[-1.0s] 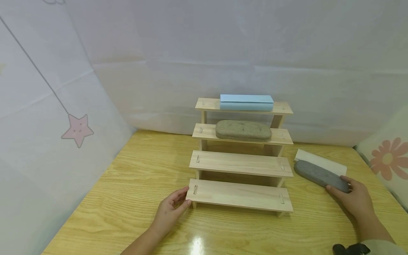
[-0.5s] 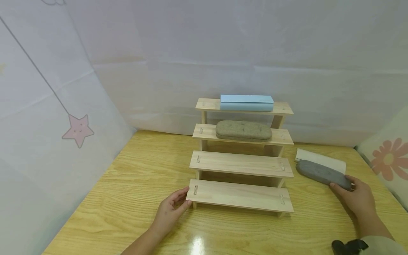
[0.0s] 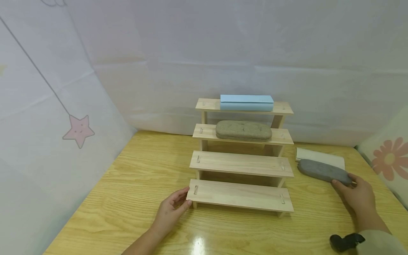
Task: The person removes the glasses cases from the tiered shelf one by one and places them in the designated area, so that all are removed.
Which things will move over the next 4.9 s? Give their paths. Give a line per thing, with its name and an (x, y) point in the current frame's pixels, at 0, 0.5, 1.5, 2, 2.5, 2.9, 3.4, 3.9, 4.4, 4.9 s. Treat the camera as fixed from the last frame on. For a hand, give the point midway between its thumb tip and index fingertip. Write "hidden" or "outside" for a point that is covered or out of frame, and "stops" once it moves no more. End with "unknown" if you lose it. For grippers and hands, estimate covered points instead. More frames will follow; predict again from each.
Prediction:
gray oval glasses case: (324, 172) (324, 173) (316, 173) stops
right hand: (339, 176) (340, 174) (327, 155) (317, 145) (304, 136) (292, 131) (275, 127) (261, 128) (249, 129) (241, 131)

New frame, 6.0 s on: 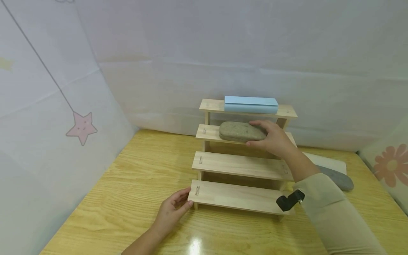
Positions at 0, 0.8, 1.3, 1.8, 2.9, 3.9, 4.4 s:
olive-brown oval glasses case: (247, 132) (253, 132) (266, 132) (280, 131) (326, 133) (344, 147) (344, 157)
right hand: (243, 133) (249, 132) (264, 132) (279, 132) (323, 132) (343, 147) (342, 158)

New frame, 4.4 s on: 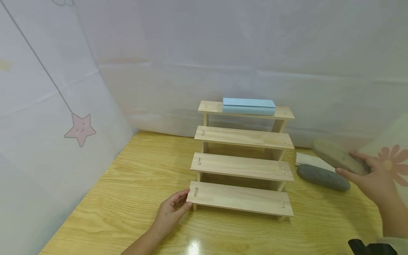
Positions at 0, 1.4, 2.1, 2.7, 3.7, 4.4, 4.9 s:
olive-brown oval glasses case: (341, 158) (328, 177) (323, 184) (321, 189) (320, 192) (324, 192) (327, 192)
right hand: (339, 159) (328, 180) (323, 187) (320, 192) (319, 195) (327, 194) (333, 192)

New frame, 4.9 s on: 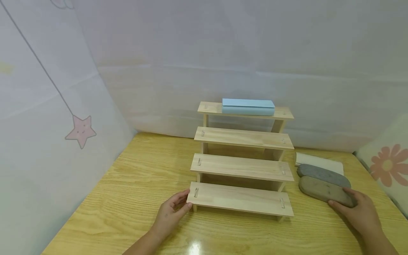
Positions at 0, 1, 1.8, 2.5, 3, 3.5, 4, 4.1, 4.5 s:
right hand: (333, 192) (343, 194) (346, 191) (345, 172) (336, 153) (322, 137) (309, 125) (306, 123) (295, 114)

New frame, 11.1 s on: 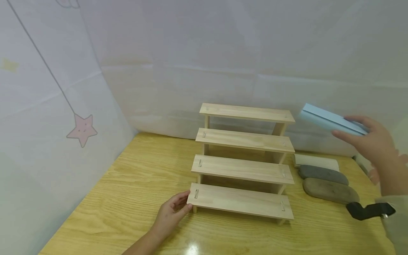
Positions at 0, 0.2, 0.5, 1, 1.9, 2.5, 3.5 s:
light blue rectangular glasses case: (334, 122) (338, 124) (344, 130) (350, 141) (356, 162) (352, 175) (347, 196)
right hand: (332, 123) (336, 125) (345, 131) (352, 140) (358, 163) (354, 176) (350, 198)

